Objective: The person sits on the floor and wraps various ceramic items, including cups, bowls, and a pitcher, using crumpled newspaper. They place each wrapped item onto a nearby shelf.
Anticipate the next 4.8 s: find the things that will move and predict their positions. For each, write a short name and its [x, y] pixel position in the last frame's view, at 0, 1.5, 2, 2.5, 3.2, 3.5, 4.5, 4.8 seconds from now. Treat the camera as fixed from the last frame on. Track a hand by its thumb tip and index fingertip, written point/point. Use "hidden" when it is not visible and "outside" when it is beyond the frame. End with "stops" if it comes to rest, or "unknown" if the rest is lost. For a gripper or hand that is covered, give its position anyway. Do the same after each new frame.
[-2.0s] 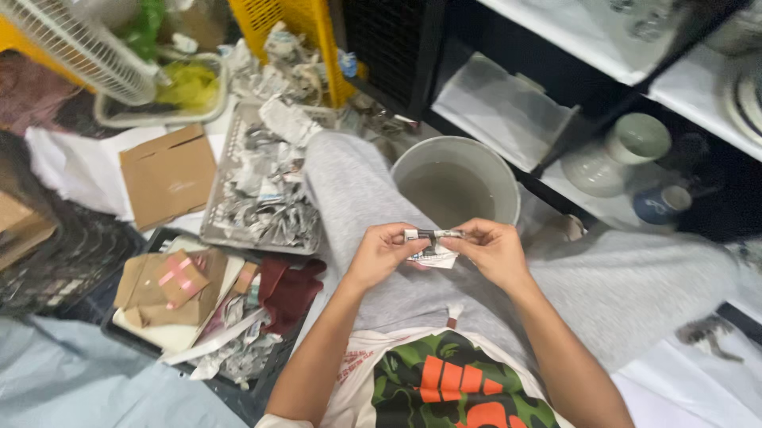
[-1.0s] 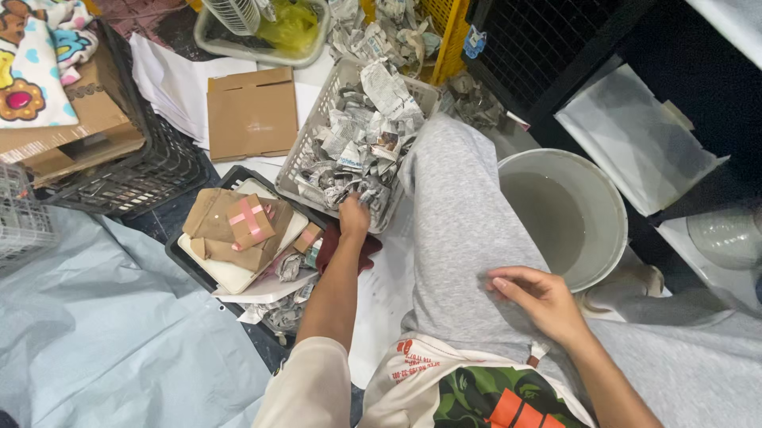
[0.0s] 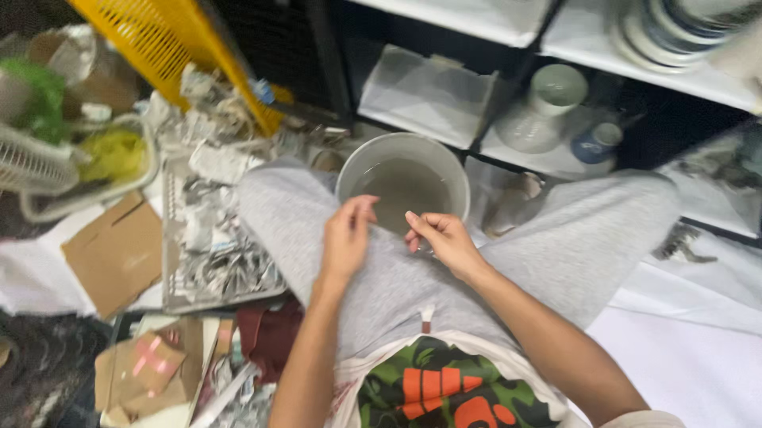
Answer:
large crumpled newspaper wrapping sheet: hidden hidden hidden outside [452, 238] [418, 248] [387, 219] [392, 225]
left hand: [365, 205]/[373, 201] [473, 246]/[478, 235] [474, 248]/[477, 237] [473, 241]/[477, 232] [399, 215]/[443, 218] [397, 216]/[427, 218] [357, 206]/[384, 193] [361, 209]/[386, 197]

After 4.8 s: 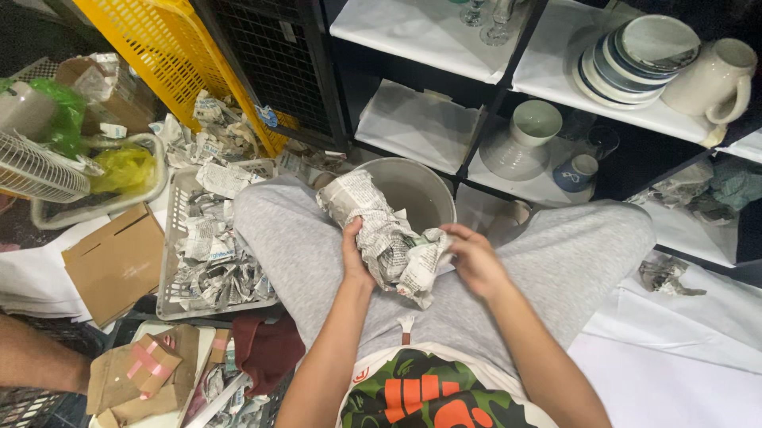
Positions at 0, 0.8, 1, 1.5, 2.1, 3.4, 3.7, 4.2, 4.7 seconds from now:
large crumpled newspaper wrapping sheet: [383, 235] [396, 247] [409, 238] [395, 241] [392, 240] [382, 226] [384, 230] [389, 233] [396, 241]
left hand: [355, 219]/[380, 209] [380, 234]/[409, 211] [393, 224]/[408, 216] [401, 234]/[405, 228] [359, 239]/[386, 221] [385, 224]/[383, 214] [377, 222]/[381, 217] [367, 238]/[381, 224] [370, 245]/[394, 229]
right hand: [449, 243]/[442, 227] [411, 267]/[403, 250] [414, 258]/[413, 242] [424, 249]/[425, 229] [452, 222]/[443, 219] [399, 274]/[401, 247] [409, 267]/[410, 256] [429, 241]/[466, 198] [440, 238]/[436, 227]

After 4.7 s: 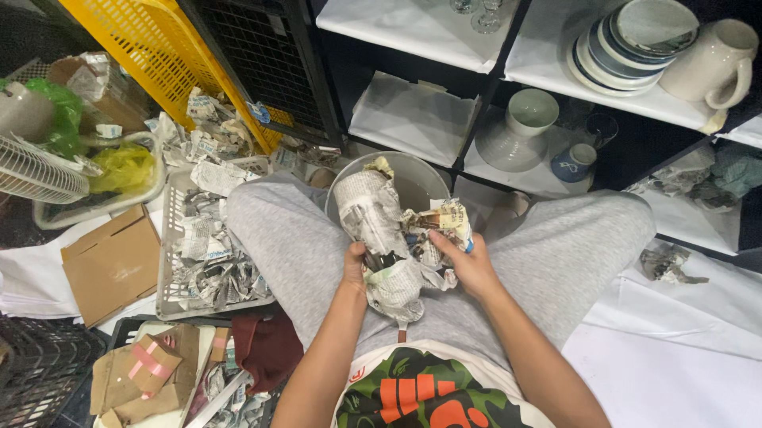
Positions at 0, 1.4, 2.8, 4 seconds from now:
large crumpled newspaper wrapping sheet: [391, 241] [407, 244] [418, 244] [421, 249]
left hand: [364, 246]/[389, 228] [412, 248]/[409, 236] [380, 234]/[402, 236] [356, 248]/[381, 236]
right hand: [434, 237]/[430, 226] [431, 245]/[431, 233] [456, 225]/[442, 220] [488, 212]/[479, 204]

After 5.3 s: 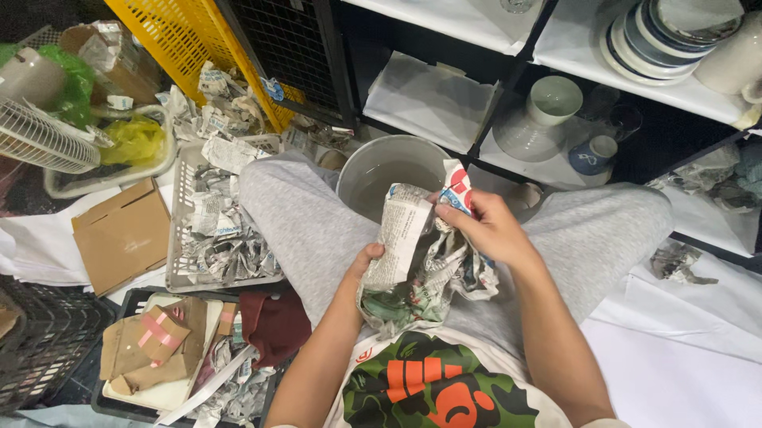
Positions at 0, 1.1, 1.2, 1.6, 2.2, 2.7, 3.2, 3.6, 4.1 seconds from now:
large crumpled newspaper wrapping sheet: [423, 252] [429, 252] [427, 245] [416, 238] [411, 220] [398, 220] [414, 233] [408, 236] [411, 250]
clear drinking glass: [399, 276] [408, 256] [403, 253] [404, 243] [407, 211] [396, 220] [429, 227] [440, 222] [454, 212]
left hand: [382, 250]/[416, 237] [373, 253]/[421, 242] [370, 252]/[422, 244] [367, 246]/[423, 243] [380, 240]/[415, 234] [376, 232]/[412, 227] [402, 245]/[422, 224] [404, 224]/[416, 217] [405, 223]/[407, 212]
right hand: [440, 211]/[431, 199] [456, 203]/[455, 196] [465, 187]/[464, 182] [448, 192]/[443, 188] [448, 227]/[455, 204] [423, 238]/[431, 220] [416, 250]/[437, 204] [423, 259]/[443, 203] [425, 255]/[461, 179]

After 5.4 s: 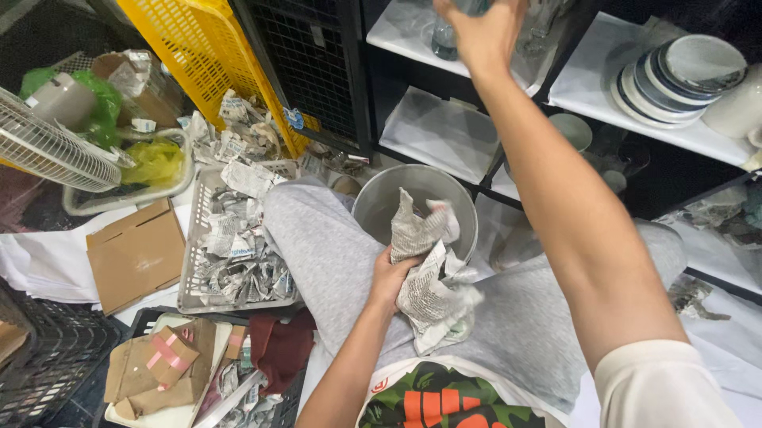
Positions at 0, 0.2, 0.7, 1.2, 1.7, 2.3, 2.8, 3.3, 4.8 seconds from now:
large crumpled newspaper wrapping sheet: [433, 271] [432, 269] [429, 265] [393, 233] [358, 206] [344, 230] [336, 261] [317, 291] [196, 260]
clear drinking glass: [467, 10] [456, 15] [432, 12] [443, 9] stops
left hand: [422, 256]/[419, 239] [422, 255]/[419, 239] [417, 251]/[412, 237] [376, 233]/[361, 223] [350, 221]/[329, 215] [304, 263]/[331, 237] [323, 283]/[330, 263] [296, 316]/[300, 292] [184, 294]/[174, 275]
right hand: [442, 2]/outside [438, 25]/[480, 5] [418, 39]/[440, 1] [392, 74]/[400, 42] [379, 290]/[400, 242] [356, 265]/[359, 231] [355, 262]/[348, 241] [327, 293]/[320, 275] [331, 304]/[322, 298]

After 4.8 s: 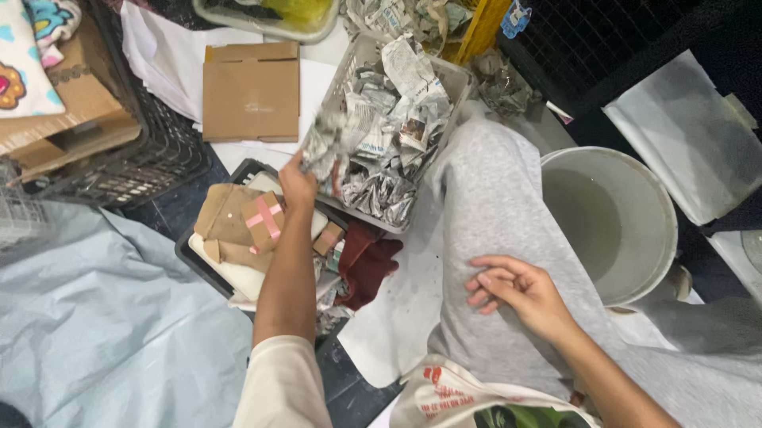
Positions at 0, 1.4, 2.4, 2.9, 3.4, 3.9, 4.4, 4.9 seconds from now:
left hand: [306, 172]/[304, 148] [646, 269]/[659, 260] outside outside outside outside outside outside
right hand: [487, 279]/[472, 265] [582, 270]/[574, 248] outside outside outside outside outside outside

